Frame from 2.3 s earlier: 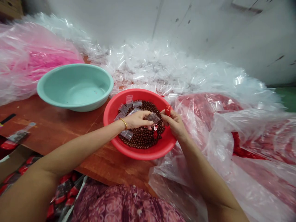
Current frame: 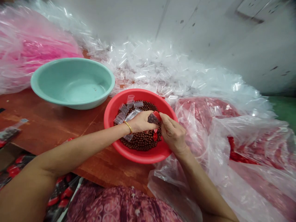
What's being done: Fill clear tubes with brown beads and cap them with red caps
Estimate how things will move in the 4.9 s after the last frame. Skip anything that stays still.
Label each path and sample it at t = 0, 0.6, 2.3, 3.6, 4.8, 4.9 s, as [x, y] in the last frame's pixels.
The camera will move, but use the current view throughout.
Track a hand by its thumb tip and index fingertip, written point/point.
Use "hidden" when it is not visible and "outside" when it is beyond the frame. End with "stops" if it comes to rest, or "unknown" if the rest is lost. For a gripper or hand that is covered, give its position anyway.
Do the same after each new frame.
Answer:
clear plastic tube: hidden hidden [132, 116] [131, 120] [153, 117] [154, 114]
left hand: [160, 128]/[157, 122] [154, 128]/[152, 126] [20, 180]/[27, 177] [134, 124]/[129, 122] [157, 120]/[156, 119] [158, 118]/[156, 115]
right hand: [164, 122]/[157, 114] [160, 127]/[155, 120] [139, 116]/[141, 112] [149, 110]/[145, 106] unknown

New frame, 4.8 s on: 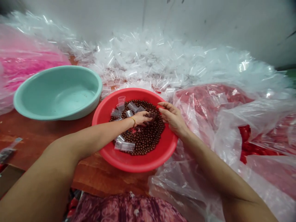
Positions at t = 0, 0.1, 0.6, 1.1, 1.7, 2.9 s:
clear plastic tube: [150, 115] [150, 113] [144, 120] [145, 121] [144, 117] [143, 116]
red cap: hidden hidden [168, 108] [162, 119] [160, 114] [146, 112]
left hand: [154, 120]/[152, 118] [153, 117]/[151, 114] [147, 129]/[148, 122] [148, 130]/[148, 125] [146, 127]/[148, 119] [146, 126]/[146, 118]

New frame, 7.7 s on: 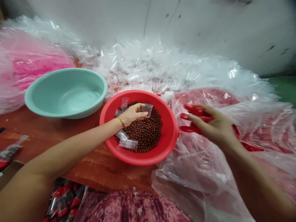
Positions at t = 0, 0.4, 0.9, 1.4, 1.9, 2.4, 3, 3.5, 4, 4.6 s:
clear plastic tube: [147, 110] [141, 103] [146, 109] [146, 110] [144, 112] [146, 113] [146, 124] hidden hidden hidden
red cap: hidden hidden [154, 107] [151, 106] [151, 109] [150, 112] [150, 124] hidden hidden hidden
bunch of red caps: [192, 118] [148, 124] [144, 124] stops
left hand: [149, 114]/[149, 108] [144, 110]/[145, 102] [146, 116]/[149, 110] [148, 117]/[150, 113] [150, 118]/[147, 113] [151, 121]/[148, 119] [146, 130]/[145, 127] unknown
right hand: [187, 113]/[187, 106] [146, 120]/[150, 119] [157, 108]/[155, 106] [154, 110]/[150, 110] [153, 112]/[147, 106] [154, 109]/[149, 112] [144, 102]/[139, 99] [148, 128]/[149, 127] [149, 120]/[150, 119] [148, 130]/[145, 126]

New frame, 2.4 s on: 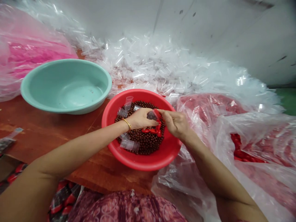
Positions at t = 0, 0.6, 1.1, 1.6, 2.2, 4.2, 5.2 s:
clear plastic tube: [152, 115] [150, 126] hidden hidden hidden hidden hidden
red cap: [157, 114] [155, 127] hidden hidden hidden hidden hidden
clear plastic tube: hidden hidden [140, 117] [140, 117] [143, 113] [151, 102] [152, 105]
left hand: [157, 124]/[154, 121] [150, 132]/[149, 129] unknown
right hand: [163, 112]/[155, 114] [152, 104]/[145, 99] [151, 130]/[152, 129] [152, 121]/[153, 120] [151, 131]/[147, 127] unknown

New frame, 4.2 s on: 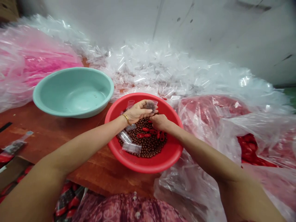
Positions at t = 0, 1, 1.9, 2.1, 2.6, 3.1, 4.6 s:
clear plastic tube: [151, 105] [153, 108] [155, 115] [154, 114] [154, 118] [151, 111] hidden
red cap: hidden [167, 111] [158, 101] [155, 104] [152, 108] [156, 107] hidden
left hand: [154, 112]/[154, 104] [156, 113]/[156, 108] [160, 122]/[160, 118] [162, 120]/[161, 119] [164, 123]/[159, 124] [159, 112]/[158, 113] [57, 167]/[67, 156]

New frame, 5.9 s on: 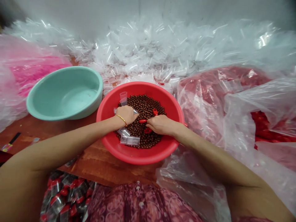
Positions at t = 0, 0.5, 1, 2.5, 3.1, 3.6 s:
clear plastic tube: [135, 113] [138, 110] [140, 104] [143, 107] [142, 112] [145, 118]
red cap: hidden hidden hidden [151, 101] [148, 109] [151, 117]
left hand: [139, 113]/[129, 113] [140, 110]/[140, 116] [145, 102]/[144, 103] [144, 114]/[145, 111] [144, 118]/[143, 115] [145, 126]/[144, 124]
right hand: [147, 125]/[150, 126] [148, 125]/[150, 126] [146, 124]/[148, 127] [152, 106]/[148, 99] [152, 115]/[145, 105] [160, 94]/[145, 101]

